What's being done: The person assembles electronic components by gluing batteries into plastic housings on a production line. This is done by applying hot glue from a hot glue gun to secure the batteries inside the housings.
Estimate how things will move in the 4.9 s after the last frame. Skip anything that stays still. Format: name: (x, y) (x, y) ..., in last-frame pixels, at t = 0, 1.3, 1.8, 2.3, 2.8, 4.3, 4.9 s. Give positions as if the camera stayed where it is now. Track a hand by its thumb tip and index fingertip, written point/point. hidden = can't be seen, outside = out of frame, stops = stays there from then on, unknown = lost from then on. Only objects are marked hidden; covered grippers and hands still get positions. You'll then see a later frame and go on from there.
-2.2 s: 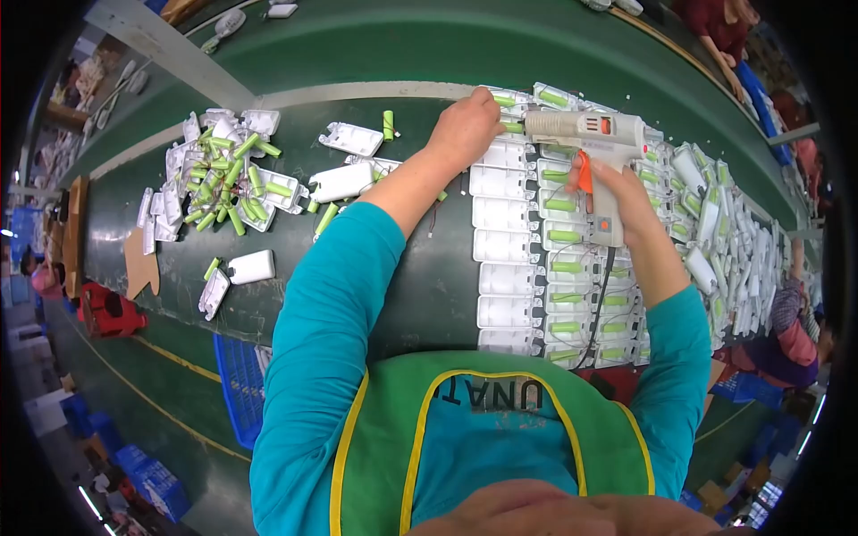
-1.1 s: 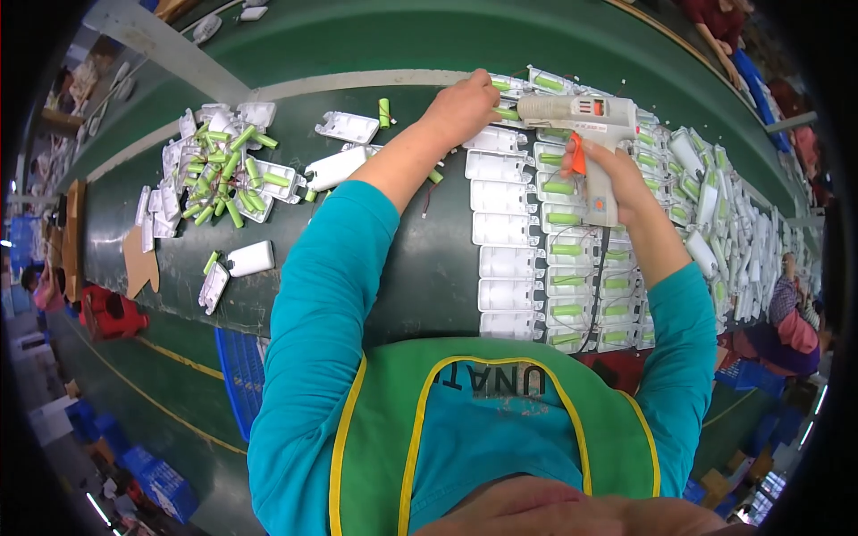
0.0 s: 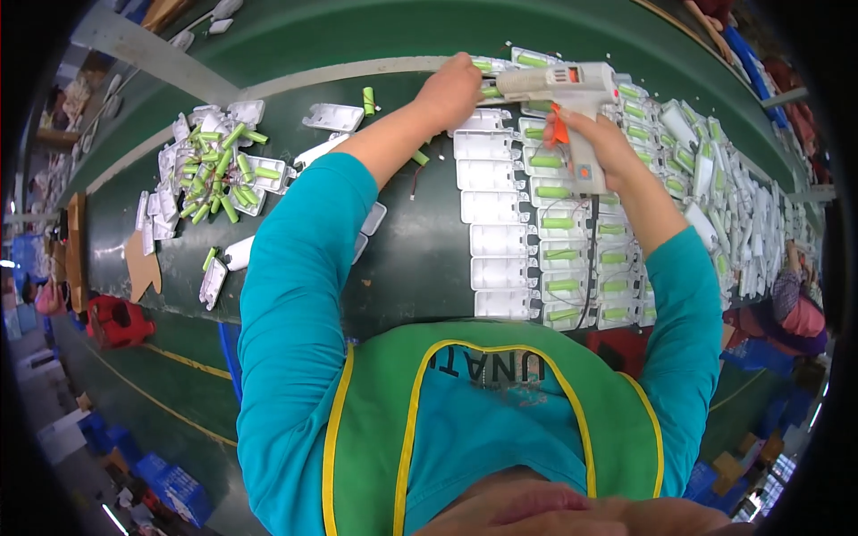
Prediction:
left hand: (479, 96)/(473, 87) (475, 98)/(469, 92) (480, 95)/(472, 91) (476, 93)/(473, 92) (474, 86)/(474, 84) (467, 102)/(474, 73) (453, 84)/(449, 65)
right hand: (562, 111)/(550, 119) (568, 116)/(554, 119) (564, 120)/(551, 122) (566, 123)/(555, 126) (571, 128)/(561, 133) (573, 115)/(556, 120) (578, 124)/(561, 129)

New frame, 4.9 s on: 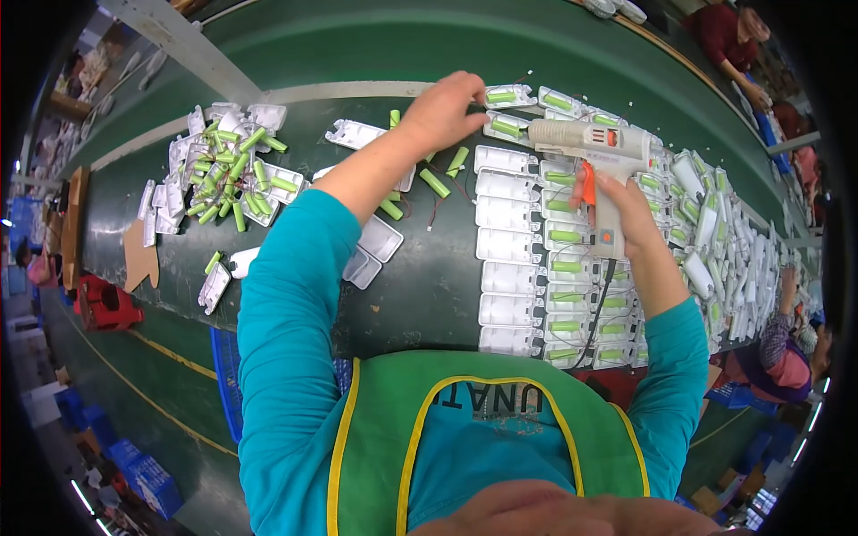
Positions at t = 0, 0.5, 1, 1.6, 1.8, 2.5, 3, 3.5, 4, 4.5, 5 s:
white hot glue gun with orange trigger: (603, 151) (611, 152) (578, 173) (575, 175) (580, 177) (596, 186) (600, 186) (596, 186) (597, 188) stops
green cylindrical battery: (394, 121) (384, 123) (374, 126) (387, 85) (425, 108) (454, 127) (491, 137) (502, 158) stops
left hand: (481, 118)/(480, 99) (396, 130)/(415, 120) (367, 126)/(371, 115) (388, 86)/(389, 70) (423, 108)/(430, 90) (470, 141)/(473, 125) (498, 145)/(493, 131) (498, 159)/(492, 149) stops
right hand: (598, 174)/(581, 176) (612, 176)/(586, 170) (575, 200)/(557, 197) (568, 201)/(554, 200) (570, 207)/(559, 205) (593, 214)/(573, 203) (596, 214)/(575, 203) (590, 215)/(574, 208) (589, 220)/(574, 210) (575, 216)/(563, 207) (578, 226)/(568, 221)

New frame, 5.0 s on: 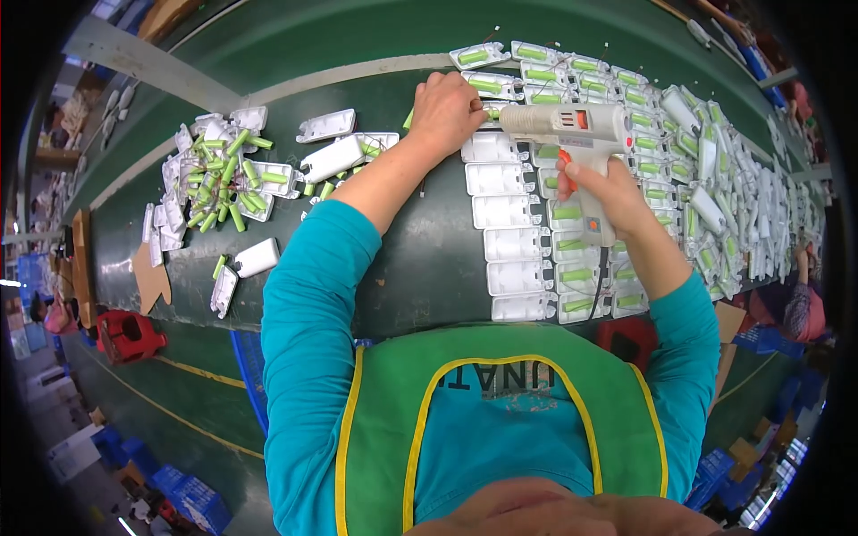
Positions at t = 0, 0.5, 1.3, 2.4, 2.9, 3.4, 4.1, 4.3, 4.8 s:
white hot glue gun with orange trigger: (578, 134) (604, 124) (585, 151) (585, 158) (595, 155) (591, 154) (588, 151) (589, 152) (617, 139)
green cylindrical battery: hidden hidden (428, 111) (435, 97) (476, 125) (482, 136) (486, 138) (488, 137) (491, 124)
white plastic housing: (493, 147) (493, 147) (493, 147) (493, 147) (493, 147) (493, 147) (493, 147) (491, 138) (496, 124)
left hand: (481, 116)/(472, 112) (483, 102)/(476, 82) (432, 106)/(421, 108) (441, 109)/(439, 90) (476, 127)/(469, 119) (480, 141)/(478, 132) (483, 140)/(482, 132) (477, 140)/(478, 130) (477, 124)/(473, 118)
right hand: (570, 169)/(560, 167) (600, 154)/(572, 144) (587, 187)/(565, 178) (582, 194)/(567, 185) (592, 188)/(572, 179) (591, 187)/(572, 181) (586, 183)/(568, 178) (585, 187)/(569, 183) (622, 172)/(593, 159)

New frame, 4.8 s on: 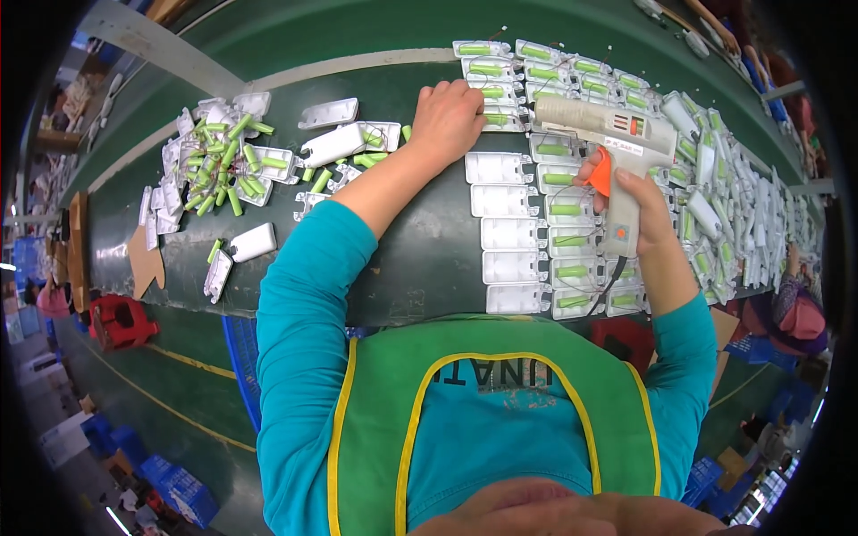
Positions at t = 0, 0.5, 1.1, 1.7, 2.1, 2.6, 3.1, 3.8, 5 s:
white hot glue gun with orange trigger: (618, 138) (623, 145) (614, 152) (606, 151) (573, 161) (588, 163) (594, 166) (595, 165) (623, 165)
green cylindrical battery: (429, 149) (429, 149) (429, 149) (435, 147) (437, 147) (489, 151) (494, 143) (498, 144) (489, 142)
white plastic housing: (499, 167) (500, 165) (494, 140) stops
white plastic housing: (504, 201) (510, 201) (509, 175) stops
white plastic housing: (513, 234) (517, 235) (513, 204) (508, 203) stops
white plastic housing: (515, 267) (516, 266) (512, 236) (510, 238) (510, 238) (510, 238) (510, 238) (510, 238) (504, 228)
white plastic housing: (517, 299) (517, 299) (517, 299) (517, 299) (517, 299) (517, 299) (517, 299) (517, 299) (521, 278)
left hand: (479, 118)/(476, 112) (512, 246)/(524, 213) (511, 226)/(527, 190) (486, 182)/(490, 150) (429, 144)/(444, 133) (482, 153)/(490, 142) (485, 142)/(483, 136) (489, 142)/(487, 135) (504, 272)/(511, 254)
right hand: (621, 170)/(593, 156) (625, 181)/(595, 166) (616, 191)/(587, 175) (605, 190)/(580, 175) (574, 197)/(556, 189) (583, 199)/(570, 195) (597, 196)/(573, 192) (590, 194)/(575, 194) (623, 203)/(596, 182)

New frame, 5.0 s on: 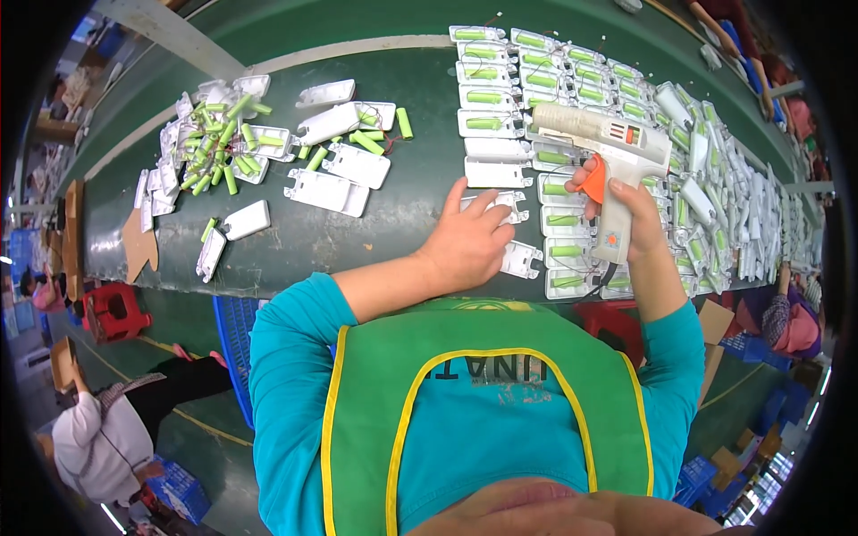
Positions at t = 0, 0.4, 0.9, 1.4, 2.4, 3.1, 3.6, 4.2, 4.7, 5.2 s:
white hot glue gun with orange trigger: (614, 143) (609, 140) (610, 142) (609, 142) (571, 166) (585, 171) (598, 174) (593, 186) (587, 177) (592, 189)
green cylindrical battery: (404, 122) (404, 122) (404, 122) (404, 122) (404, 122) (400, 128) (452, 128) (493, 151) (493, 150) (486, 151)
white plastic housing: (496, 206) (503, 197) (505, 207) (514, 234) (506, 216) stops
left hand: (496, 251)/(503, 233) (512, 245)/(530, 218) (505, 233)/(524, 201) (501, 265)/(522, 248) (497, 222)/(501, 210) (390, 135)/(408, 122) (455, 137)/(452, 128) (484, 153)/(483, 146) (485, 152)/(482, 146) (437, 136)/(445, 122)
right hand: (614, 180)/(587, 161) (610, 174)/(584, 159) (612, 178)/(583, 160) (613, 178)/(582, 163) (574, 203)/(552, 192) (582, 205)/(568, 202) (605, 202)/(575, 197) (598, 212)/(572, 207) (586, 205)/(565, 202) (593, 218)/(572, 212)

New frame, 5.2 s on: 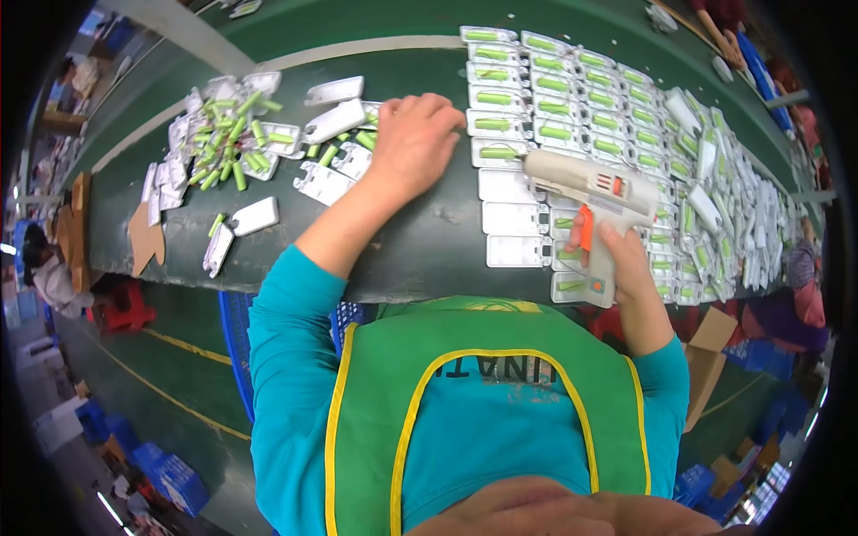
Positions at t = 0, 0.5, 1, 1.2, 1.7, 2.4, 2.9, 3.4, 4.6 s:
white hot glue gun with orange trigger: (602, 194) (617, 204) (584, 217) (586, 220) (605, 223) (524, 199) (520, 191) (527, 184) (508, 188)
bunch of green batteries with tangled wires: (366, 139) (380, 138) (415, 156) (419, 162) (445, 199) (463, 259) (460, 264) (442, 260) (448, 265)
left hand: (450, 137)/(458, 123) (367, 124)/(375, 122) (394, 146)/(397, 131) (409, 157)/(415, 143) (426, 184)/(429, 172) (464, 253)/(461, 241) (455, 264)/(454, 252) (450, 262)/(448, 254) (461, 267)/(453, 260)
right hand: (602, 224)/(581, 217) (622, 241)/(593, 220) (581, 251)/(566, 237) (581, 253)/(568, 240) (598, 263)/(584, 246) (492, 274)/(479, 240) (493, 269)/(484, 209) (494, 253)/(496, 199) (478, 268)/(478, 210)

